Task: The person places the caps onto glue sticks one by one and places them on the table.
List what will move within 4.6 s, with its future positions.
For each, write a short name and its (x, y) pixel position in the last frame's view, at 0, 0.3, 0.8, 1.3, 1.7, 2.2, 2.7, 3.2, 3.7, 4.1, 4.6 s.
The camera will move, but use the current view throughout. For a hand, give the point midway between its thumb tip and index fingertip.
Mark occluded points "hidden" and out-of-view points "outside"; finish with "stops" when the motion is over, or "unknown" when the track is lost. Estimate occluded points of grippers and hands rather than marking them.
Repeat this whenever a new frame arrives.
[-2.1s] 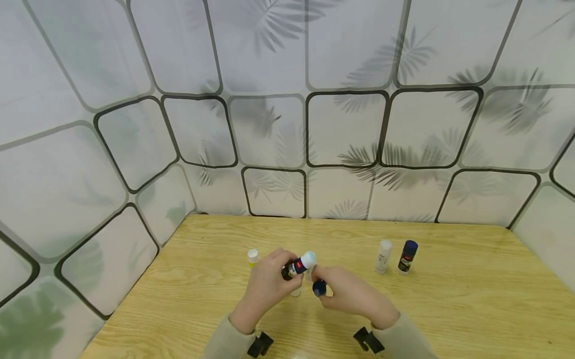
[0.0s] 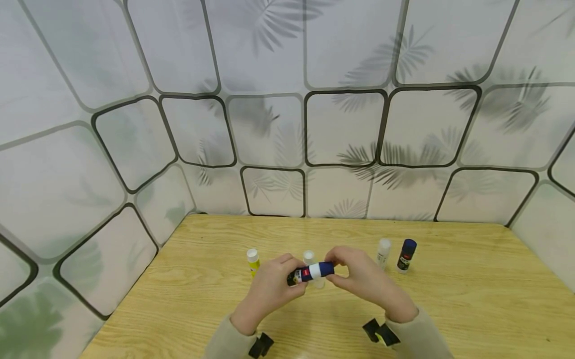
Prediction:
left hand: (306, 275) (307, 275) (308, 276) (309, 276) (309, 274) (309, 273) (313, 275) (322, 278) (321, 276) stops
right hand: (325, 272) (324, 272) (322, 273) (321, 274) (323, 269) (323, 268) (321, 262) (320, 261) (320, 257) (316, 261) (317, 262)

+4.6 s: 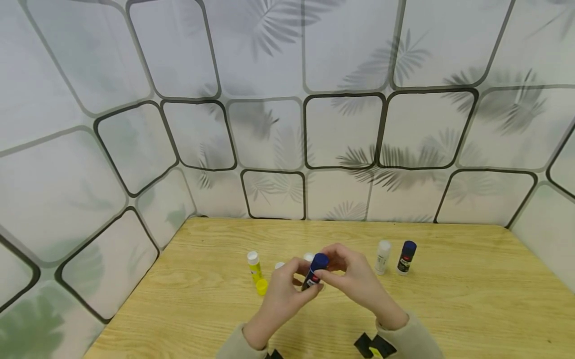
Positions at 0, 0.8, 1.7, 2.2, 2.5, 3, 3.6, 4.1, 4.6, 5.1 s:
dark blue glue stick: (314, 277) (342, 254) (351, 255) stops
dark blue cap: (320, 262) (350, 240) (355, 243) stops
right hand: (317, 263) (347, 243) (353, 244) (353, 249) (352, 249) (352, 245) (352, 244) (353, 243) (354, 237) (350, 248)

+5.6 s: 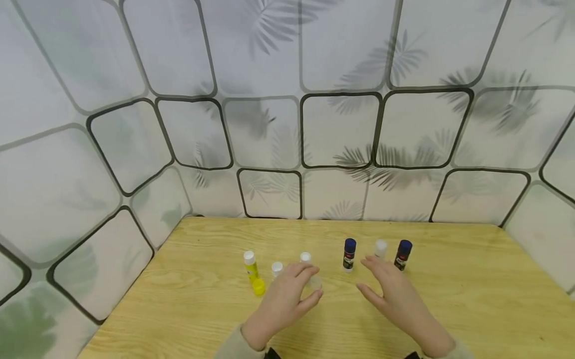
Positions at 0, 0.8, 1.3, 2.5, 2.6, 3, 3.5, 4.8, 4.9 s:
white glue stick: (305, 259) (305, 259) (305, 259) (305, 259) (305, 259) (305, 259) (308, 263) (318, 269) (318, 269)
left hand: (321, 279) (324, 281) (318, 281) (316, 250) (316, 251) (312, 255) (310, 258) (319, 273) (318, 272)

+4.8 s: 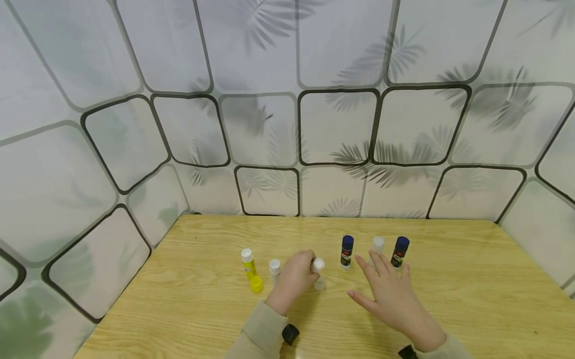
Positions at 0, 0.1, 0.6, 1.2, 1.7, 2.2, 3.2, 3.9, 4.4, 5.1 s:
white glue stick: (315, 266) (315, 266) (312, 258) (312, 250) (311, 251) (310, 254) (312, 257) (312, 257) (310, 256) (315, 261)
translucent cap: (320, 284) (320, 284) (320, 284) (320, 284) (320, 284) (320, 284) (319, 284) (325, 274) (332, 257) (336, 257)
left hand: (316, 269) (316, 269) (315, 259) (314, 251) (312, 249) (310, 254) (312, 256) (313, 256) (312, 255) (316, 261)

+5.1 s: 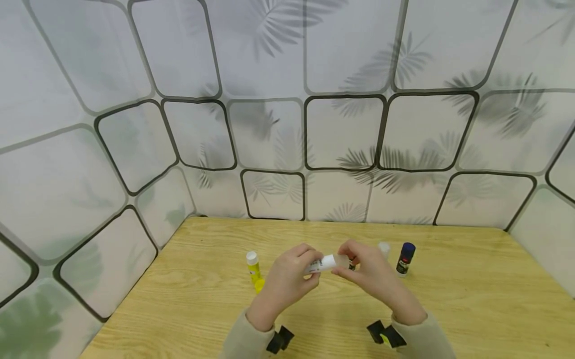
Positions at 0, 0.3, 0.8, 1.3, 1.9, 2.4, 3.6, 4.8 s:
left hand: (321, 265) (321, 267) (322, 266) (323, 267) (325, 268) (326, 268) (326, 269) (335, 271)

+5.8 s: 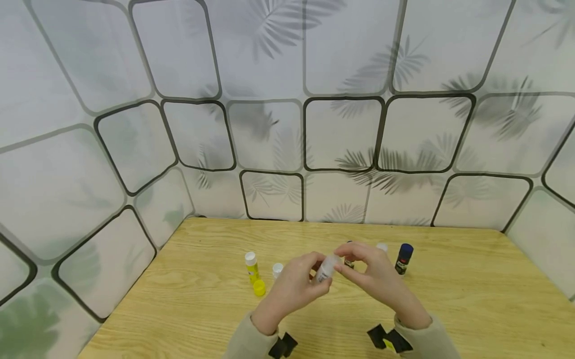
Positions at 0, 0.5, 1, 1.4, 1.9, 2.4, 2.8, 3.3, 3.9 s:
white glue stick: (324, 272) (320, 266) (317, 263) (315, 262) (317, 257) (322, 244) (329, 247) (327, 255) (325, 260)
translucent cap: (332, 262) (325, 256) (321, 253) (319, 252) (321, 246) (326, 234) (334, 238) (330, 245) (327, 248)
left hand: (330, 270) (323, 265) (321, 262) (320, 260) (323, 253) (328, 239) (334, 243) (331, 251) (328, 256)
right hand: (333, 261) (341, 264) (367, 266) (371, 271) (367, 271) (365, 272) (364, 274) stops

